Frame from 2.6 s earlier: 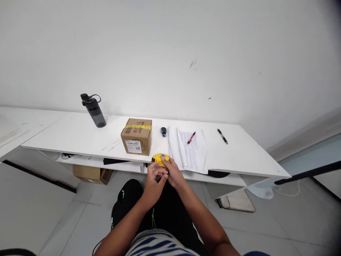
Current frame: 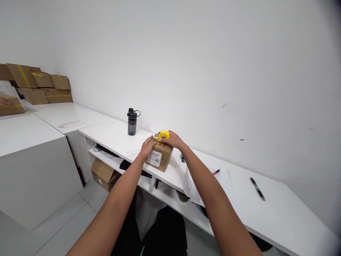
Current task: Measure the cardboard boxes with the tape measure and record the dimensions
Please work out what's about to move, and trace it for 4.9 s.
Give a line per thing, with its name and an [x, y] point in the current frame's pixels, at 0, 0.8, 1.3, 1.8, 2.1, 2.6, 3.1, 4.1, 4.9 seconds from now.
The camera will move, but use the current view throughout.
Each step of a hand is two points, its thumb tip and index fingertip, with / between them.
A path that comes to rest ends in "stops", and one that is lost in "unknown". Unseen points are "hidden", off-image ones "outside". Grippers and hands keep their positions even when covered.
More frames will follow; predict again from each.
yellow tape measure: [164, 136] [173, 134] [173, 137] [158, 138] [161, 134] [153, 134] [177, 153] [161, 129] [152, 139]
small cardboard box with yellow tape and label: [159, 155] [156, 150] [157, 148] [161, 149] [159, 149] [158, 152] [159, 148] [151, 150] [155, 155]
left hand: [156, 142]/[153, 135] [150, 138]/[147, 135] [152, 140]/[149, 136] [158, 147]/[145, 143] [147, 133]/[144, 131] [149, 138]/[148, 134] [149, 138]/[152, 136] [135, 148]/[137, 144] [149, 146]/[149, 142]
right hand: [160, 140]/[165, 137] [168, 136]/[173, 133] [169, 140]/[175, 136] [154, 139]/[157, 133] [157, 134]/[162, 129] [151, 134]/[153, 127] [172, 152]/[174, 144] [156, 129]/[161, 121] [150, 142]/[151, 136]

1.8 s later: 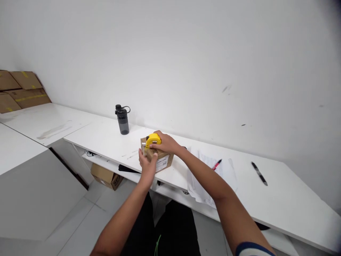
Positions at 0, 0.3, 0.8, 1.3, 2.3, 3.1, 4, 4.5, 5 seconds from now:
yellow tape measure: [153, 140] [157, 136] [148, 136] [177, 154] [155, 132] [146, 143] [156, 146] [187, 151] [152, 144]
small cardboard box with yellow tape and label: [159, 155] [157, 155] [156, 159] [157, 154] [147, 156] [153, 163] [155, 164] stops
left hand: [155, 153]/[140, 147] [140, 138]/[137, 134] [144, 142]/[142, 137] [144, 141]/[147, 138] [130, 156]/[131, 150] [144, 153]/[144, 146] [144, 153]/[144, 146] [143, 152]/[144, 145] [143, 151]/[140, 142]
right hand: [149, 145]/[152, 136] [152, 139]/[157, 130] [145, 138]/[147, 129] [172, 158]/[173, 148] [150, 135]/[154, 122] [145, 149]/[146, 140] [156, 152]/[156, 145] [187, 157]/[187, 149] [151, 150]/[151, 139]

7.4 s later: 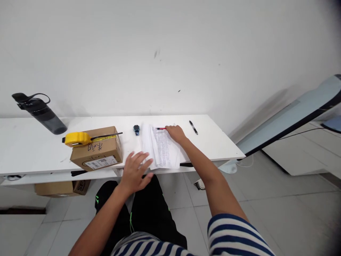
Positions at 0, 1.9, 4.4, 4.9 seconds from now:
yellow tape measure: [77, 139] [77, 139] outside outside
red pen: [163, 128] hidden hidden [165, 151]

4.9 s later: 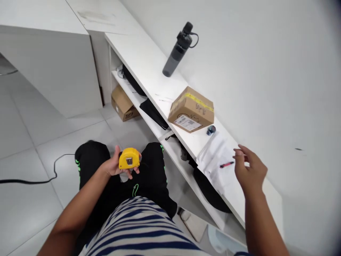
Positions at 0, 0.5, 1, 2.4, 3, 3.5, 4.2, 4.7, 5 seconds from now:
yellow tape measure: [129, 159] [162, 117] [205, 130] [200, 128] stops
red pen: [227, 164] [227, 164] [240, 162] [270, 180] [275, 184] [275, 183] [275, 183] [277, 183] [278, 184]
left hand: [117, 145]/[140, 156] [177, 123]/[172, 112] [216, 140]/[213, 127] [233, 156]/[234, 147] [230, 167]/[232, 163] [230, 166]/[231, 163] unknown
right hand: [238, 152]/[238, 145] [240, 139]/[241, 140] [241, 159]/[241, 153] [262, 166]/[251, 159] [255, 169]/[245, 174] [249, 167]/[243, 174] stops

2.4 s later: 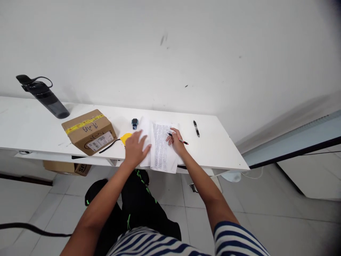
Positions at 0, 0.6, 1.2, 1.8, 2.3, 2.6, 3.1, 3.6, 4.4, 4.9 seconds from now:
yellow tape measure: [126, 139] [126, 139] [126, 139] [126, 139] [126, 139] [126, 139] [126, 139] [126, 139] [125, 145] [116, 159]
red pen: [178, 139] [183, 139] [181, 139] [181, 140] [181, 139] [182, 139] [182, 139] [176, 144] [161, 142] [161, 142]
left hand: [150, 145]/[148, 137] [162, 150]/[163, 144] [161, 150]/[163, 144] unknown
right hand: [173, 131]/[169, 129] [173, 136]/[174, 144] [170, 139]/[172, 146] [170, 139]/[172, 146] [170, 140]/[173, 146] [171, 139]/[173, 146] [171, 139]/[175, 146] [171, 138]/[170, 138] [143, 146]/[137, 137] [116, 166]/[106, 152]

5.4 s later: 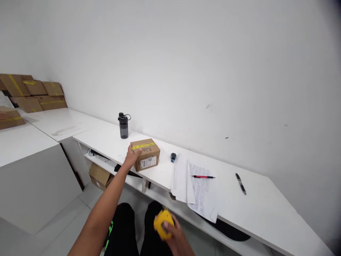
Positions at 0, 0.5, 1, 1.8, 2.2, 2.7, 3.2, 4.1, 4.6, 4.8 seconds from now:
yellow tape measure: [164, 224] [168, 182] [169, 163] [176, 152] [175, 153] [163, 182] [152, 165] [155, 169] [160, 165] [166, 155]
small cardboard box with yellow tape and label: [150, 154] [155, 159] stops
right hand: [166, 220]/[164, 212] [166, 187]/[167, 177] [170, 168]/[169, 158] [176, 157]/[176, 150] [177, 158]/[178, 152] [165, 179]/[170, 169] [153, 164]/[155, 155] [155, 168]/[158, 158] [158, 165]/[164, 154] [165, 157]/[169, 148]

